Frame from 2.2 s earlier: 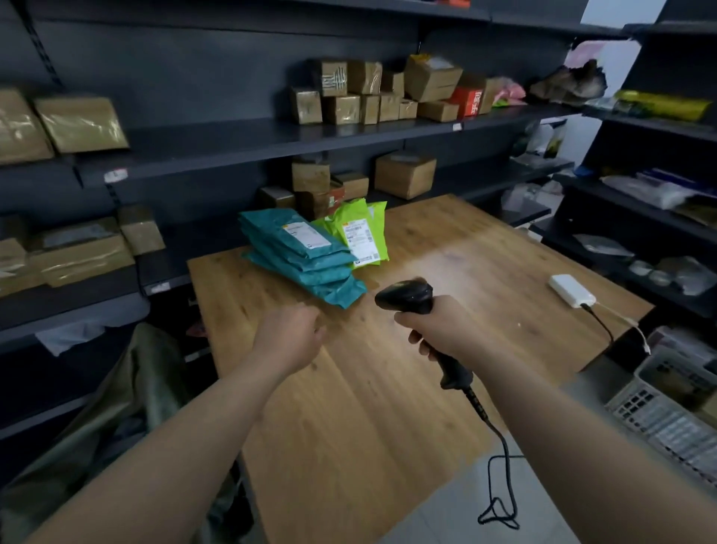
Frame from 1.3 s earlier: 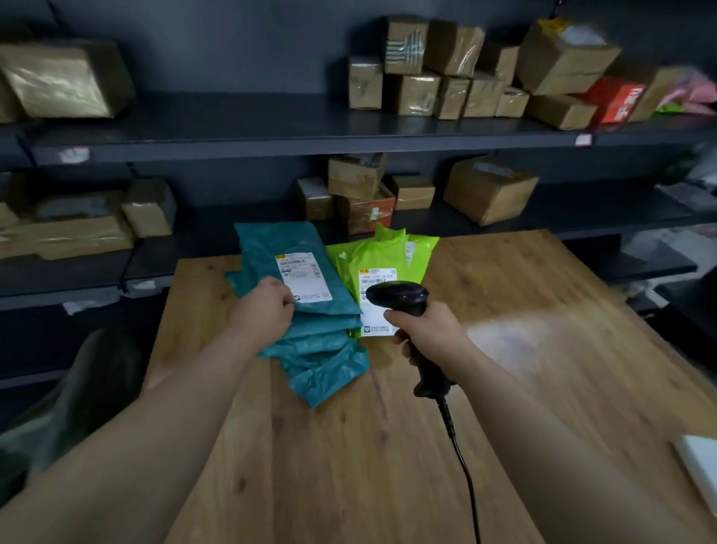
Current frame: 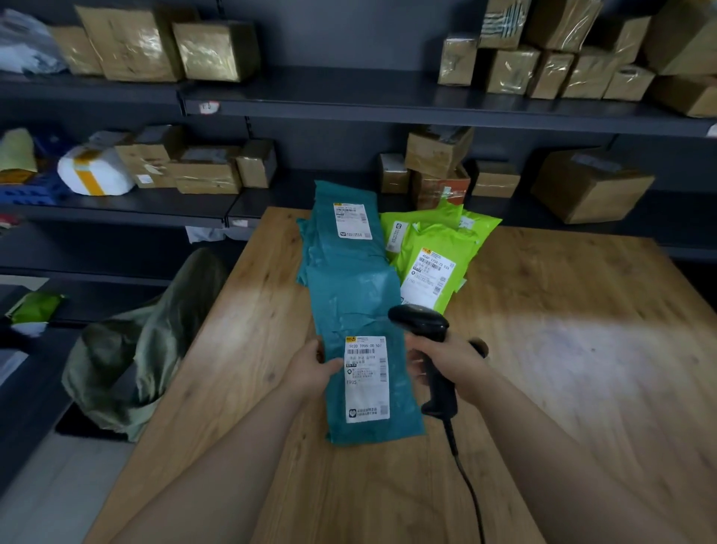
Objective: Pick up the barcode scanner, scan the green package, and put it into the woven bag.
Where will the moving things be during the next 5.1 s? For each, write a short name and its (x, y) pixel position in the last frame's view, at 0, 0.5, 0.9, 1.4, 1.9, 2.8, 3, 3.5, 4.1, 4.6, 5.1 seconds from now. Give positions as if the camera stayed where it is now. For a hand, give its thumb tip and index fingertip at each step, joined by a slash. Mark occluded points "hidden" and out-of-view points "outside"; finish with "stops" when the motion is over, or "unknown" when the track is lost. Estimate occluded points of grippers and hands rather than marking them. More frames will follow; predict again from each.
black barcode scanner: (431, 350) (461, 390) (483, 405) (483, 407) (479, 408) (358, 373) (228, 372) outside (112, 341) (149, 344) (119, 352)
teal mailer package: (362, 353) (364, 364) (368, 370) (367, 371) (368, 373) (273, 354) (169, 359) outside (86, 340) (135, 341) (155, 346)
olive green woven bag: (143, 350) (143, 350) (143, 350) (143, 350) (143, 350) (143, 350) (143, 350) (143, 350) (151, 330) (182, 334) (168, 338)
left hand: (342, 361)/(336, 346) (350, 374)/(349, 363) (352, 381)/(351, 369) (348, 383)/(349, 371) (349, 385)/(351, 373) (248, 362)/(256, 347) (127, 365)/(139, 347) outside (61, 333)/(69, 338) (74, 339)/(77, 345) (57, 342)/(66, 343)
right hand: (402, 339)/(406, 344) (430, 381)/(434, 389) (449, 393)/(453, 398) (447, 397)/(454, 407) (444, 399)/(443, 395) (327, 350)/(322, 359) (195, 359)/(195, 367) outside (96, 334)/(105, 338) (134, 335)/(149, 340) (107, 344)/(117, 347)

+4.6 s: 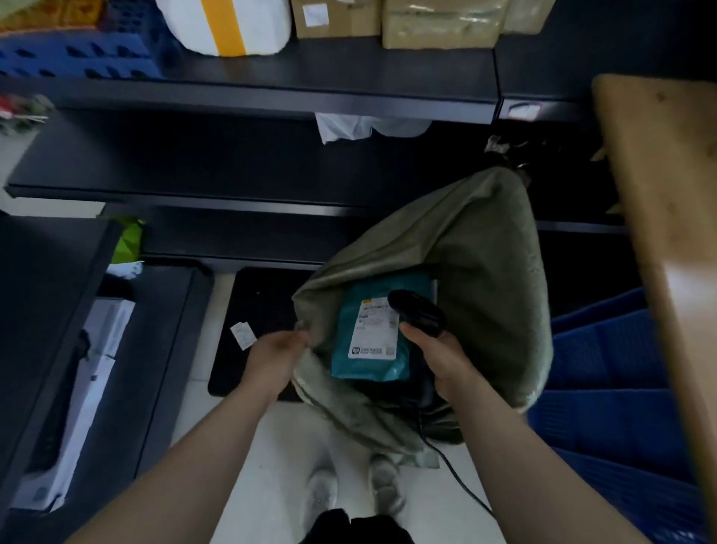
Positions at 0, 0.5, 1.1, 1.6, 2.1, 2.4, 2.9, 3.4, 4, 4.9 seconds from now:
black barcode scanner: (420, 339) (457, 387) hidden hidden hidden outside outside outside hidden hidden
teal mailer package: (379, 328) (397, 328) (397, 328) (397, 328) hidden hidden hidden hidden hidden hidden
olive green woven bag: (431, 308) (419, 320) (549, 429) stops
left hand: (306, 337)/(313, 346) (306, 355)/(316, 354) outside outside outside outside outside outside outside outside
right hand: (398, 326)/(402, 326) (430, 372)/(434, 372) unknown

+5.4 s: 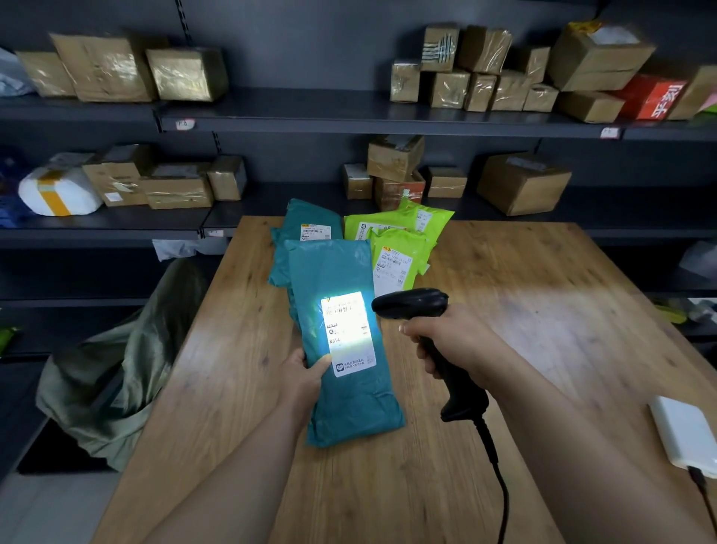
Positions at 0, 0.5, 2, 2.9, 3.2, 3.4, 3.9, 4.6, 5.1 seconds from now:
black barcode scanner: (437, 340) (390, 330) (104, 356) (109, 357) (46, 373) (21, 418) (233, 492) (374, 324) (402, 316)
teal mailer package: (343, 340) (300, 336) (78, 354) (117, 381) stops
teal mailer package: (310, 224) (310, 224) (310, 224) (310, 224) (310, 224) (310, 224) (310, 224) (311, 246) (299, 284)
olive green woven bag: (115, 365) (115, 365) (147, 347) (148, 346) (120, 370) stops
left hand: (331, 355)/(326, 349) (284, 345)/(285, 338) (46, 354)/(51, 354) (32, 361)/(44, 363) (17, 343)/(38, 334) (33, 336)/(59, 325) (167, 378)/(192, 359) (285, 287)/(293, 266) (285, 325)/(286, 314)
right hand: (403, 331)/(415, 339) (356, 315)/(357, 319) (85, 350)/(99, 354) (95, 350)/(107, 354) (34, 363)/(38, 369) (15, 403)/(15, 410) (206, 459)/(227, 461) (349, 310)/(355, 314) (373, 307)/(379, 315)

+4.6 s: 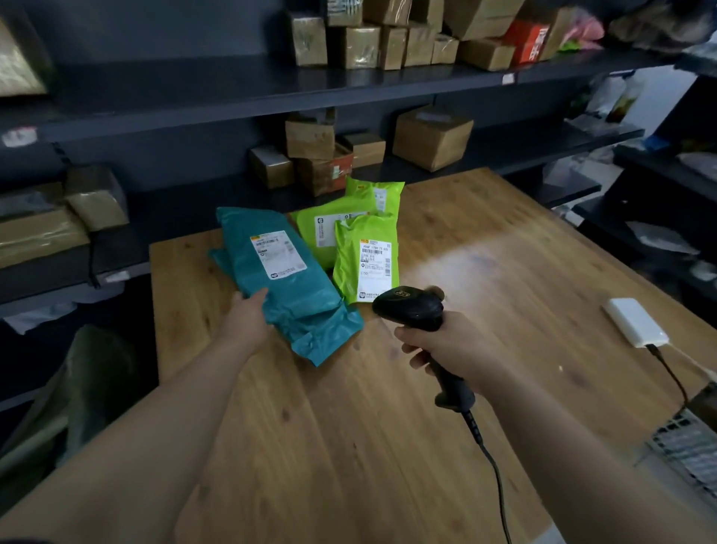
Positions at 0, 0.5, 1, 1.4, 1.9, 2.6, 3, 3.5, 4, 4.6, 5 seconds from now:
black barcode scanner: (430, 337) (449, 317) (468, 332) (462, 322) (471, 324) (503, 327) (501, 329) (455, 332) outside outside outside
teal mailer package: (277, 261) (300, 315) (301, 372) (344, 368) (329, 351) (339, 360) (341, 361) (324, 382) outside outside outside
olive green woven bag: (73, 409) (73, 409) (73, 409) (73, 409) (73, 409) (73, 409) (73, 409) (73, 409) (73, 409) (73, 409) (24, 472)
left hand: (275, 322)/(270, 293) (315, 371)/(311, 358) (304, 363)/(254, 379) (327, 372)/(315, 365) (315, 360)/(304, 348) (322, 362)/(314, 350) (322, 366)/(317, 355) (277, 380)/(271, 372) outside outside outside
right hand: (397, 331)/(401, 332) (418, 318)/(422, 323) (435, 333)/(443, 336) (427, 326)/(431, 327) (437, 336)/(437, 333) (465, 340)/(480, 342) (463, 344)/(473, 344) (419, 342)/(428, 342) outside outside outside

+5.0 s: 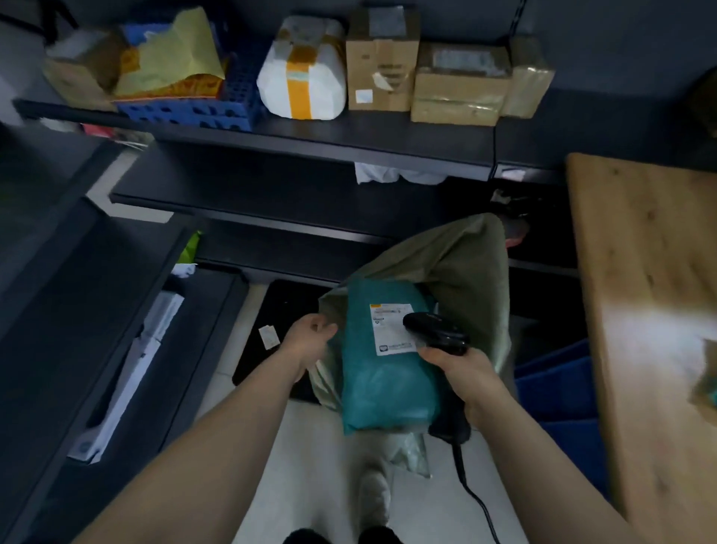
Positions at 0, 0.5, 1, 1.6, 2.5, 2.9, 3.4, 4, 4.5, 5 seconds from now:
black barcode scanner: (443, 365) (418, 341) (416, 355) outside outside outside outside hidden hidden hidden
teal mailer package: (387, 353) (383, 334) (378, 352) stops
olive green woven bag: (426, 320) (426, 320) (417, 322) (404, 346) stops
left hand: (336, 326)/(327, 320) (329, 319)/(333, 317) (319, 334)/(320, 325) (579, 406)/(571, 366) outside outside outside outside outside outside
right hand: (416, 351)/(421, 351) (397, 332)/(406, 333) (395, 347)/(405, 346) outside outside outside outside unknown

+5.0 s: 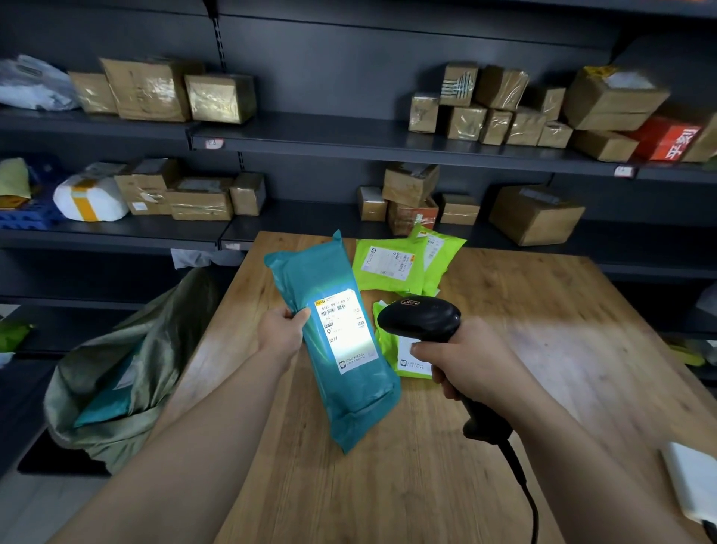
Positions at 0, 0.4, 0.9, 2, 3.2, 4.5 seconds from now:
black barcode scanner: (446, 353) (443, 359) (336, 356) (56, 357) (144, 371) outside
teal mailer package: (338, 337) (338, 339) (262, 357) (24, 357) (109, 346) outside
olive green woven bag: (127, 372) (127, 372) (127, 372) (127, 372) (176, 353) (166, 338)
left hand: (306, 309)/(308, 317) (307, 312)/(306, 317) (208, 322)/(219, 329) (19, 351)/(17, 349) (64, 350)/(68, 345) (191, 415)/(217, 393)
right hand: (418, 351)/(435, 368) (416, 353)/(430, 374) (302, 341)/(304, 344) (29, 353)/(41, 353) (129, 359)/(150, 369) (215, 533)/(233, 542)

